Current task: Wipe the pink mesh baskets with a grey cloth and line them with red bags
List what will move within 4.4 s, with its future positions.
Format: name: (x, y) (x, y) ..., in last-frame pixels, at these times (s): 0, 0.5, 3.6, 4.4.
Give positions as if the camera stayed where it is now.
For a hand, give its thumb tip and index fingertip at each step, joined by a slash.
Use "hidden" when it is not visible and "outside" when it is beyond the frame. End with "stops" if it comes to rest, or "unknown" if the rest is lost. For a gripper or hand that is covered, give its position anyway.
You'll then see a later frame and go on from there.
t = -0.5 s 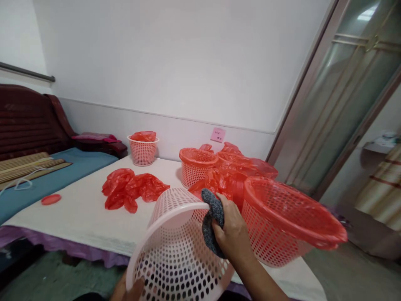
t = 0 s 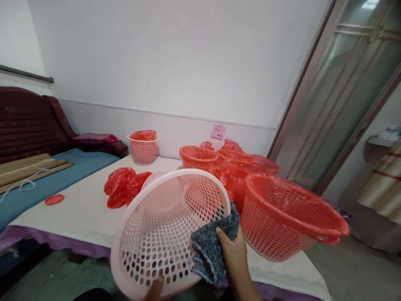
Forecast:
pale pink mesh basket: hidden (181, 251) (172, 234) (175, 231)
grey cloth: (213, 244) (218, 229) (240, 265) (206, 273)
right hand: (220, 224)/(225, 216) (224, 228)/(217, 211) (228, 263)/(233, 255) (208, 261)/(211, 252)

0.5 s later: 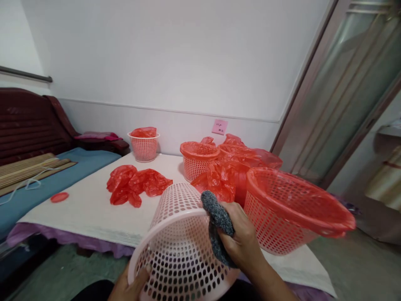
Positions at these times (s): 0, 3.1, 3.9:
pale pink mesh basket: (182, 247) (172, 230) (176, 226)
grey cloth: (217, 224) (240, 260) (207, 267)
left hand: (147, 260)/(149, 249) (127, 271)/(127, 259) (157, 276)/(155, 258)
right hand: (224, 223)/(216, 206) (228, 257)/(233, 249) (208, 256)/(211, 247)

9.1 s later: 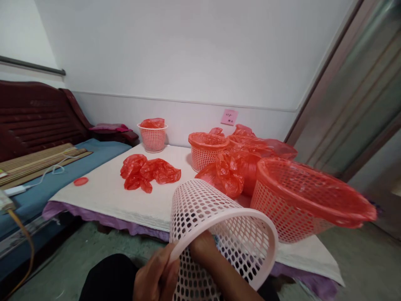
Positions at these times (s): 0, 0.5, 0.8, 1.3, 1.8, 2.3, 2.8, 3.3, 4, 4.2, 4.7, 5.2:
pale pink mesh basket: (219, 240) (223, 236) (220, 234) (213, 232) (213, 222) (214, 236) (215, 236) (218, 235) (215, 239) (214, 238) (219, 223) (216, 239)
grey cloth: (199, 236) (187, 237) (198, 252) (211, 261) (186, 239) (194, 236) (195, 232) (186, 232) (200, 257) (204, 266) (190, 239) (197, 240)
left hand: (176, 263)/(178, 246) (173, 245)/(175, 229) (172, 236)/(172, 222) (171, 220)/(173, 210) (168, 239)/(167, 225) (160, 248)/(164, 231) (165, 254)/(168, 234) (166, 249)/(170, 230) (164, 232)/(168, 219) (166, 225)/(170, 214) (171, 227)/(172, 217) (161, 235)/(165, 222)
right hand: (189, 228)/(184, 215) (191, 252)/(188, 251) (205, 255)/(205, 259) (204, 278)/(201, 273) (177, 273)/(177, 250) (201, 249)/(195, 249) (181, 231)/(176, 225) (184, 245)/(180, 241) unknown

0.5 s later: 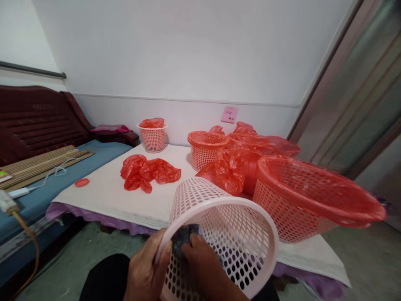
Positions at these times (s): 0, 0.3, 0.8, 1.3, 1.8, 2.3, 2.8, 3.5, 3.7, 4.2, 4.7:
pale pink mesh basket: (218, 237) (215, 235) (208, 234) (209, 222) (210, 237) (210, 237) (213, 236) (210, 241) (209, 240) (215, 225) (211, 241)
grey cloth: (184, 238) (195, 253) (209, 262) (182, 241) (191, 237) (192, 233) (184, 233) (197, 258) (202, 267) (186, 240) (194, 241)
left hand: (166, 247)/(169, 231) (166, 238)/(166, 224) (165, 222)/(167, 212) (163, 241)/(163, 226) (155, 250)/(159, 232) (159, 257)/(163, 235) (160, 252)/(164, 232) (158, 234)/(162, 221) (160, 227)/(164, 216) (165, 229)/(167, 218) (155, 237)/(160, 224)
right hand: (188, 253)/(186, 252) (202, 256)/(203, 260) (202, 279)/(198, 274) (172, 275)/(173, 252) (199, 250)/(193, 250) (179, 232)/(173, 225) (182, 246)/(178, 242) unknown

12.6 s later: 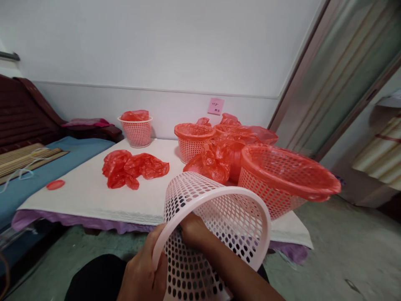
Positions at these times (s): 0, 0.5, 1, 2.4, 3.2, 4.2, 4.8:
pale pink mesh basket: (212, 232) (212, 233) (210, 234) (202, 217) (209, 239) (210, 239) (198, 234)
grey cloth: (182, 221) (175, 228) (171, 234) (177, 239) (176, 236) hidden (193, 261)
left hand: (162, 249)/(167, 223) (158, 250)/(164, 224) (158, 243)/(162, 222) (159, 237)/(154, 226) (156, 233)/(161, 220) (164, 232)/(168, 216) (157, 205)/(158, 202)
right hand: (179, 226)/(174, 217) (175, 238)/(168, 221) (174, 259)/(168, 252) (165, 273)/(168, 255) (171, 266)/(166, 247) unknown

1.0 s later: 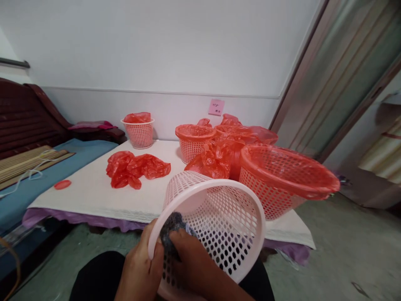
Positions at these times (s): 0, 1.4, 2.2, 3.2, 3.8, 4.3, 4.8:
pale pink mesh basket: (208, 230) (201, 215) (207, 235) (207, 235) (196, 229) (191, 219) (196, 222)
grey cloth: (172, 231) (177, 235) (176, 234) hidden (193, 258) (181, 248) (169, 238)
left hand: (158, 239)/(162, 218) (159, 233)/(155, 223) (157, 229)/(161, 217) (163, 227)/(168, 213) (157, 202)/(158, 199) (152, 205)/(151, 200) (155, 233)/(156, 216)
right hand: (174, 254)/(169, 248) (166, 267)/(168, 250) (172, 261)/(167, 243) unknown

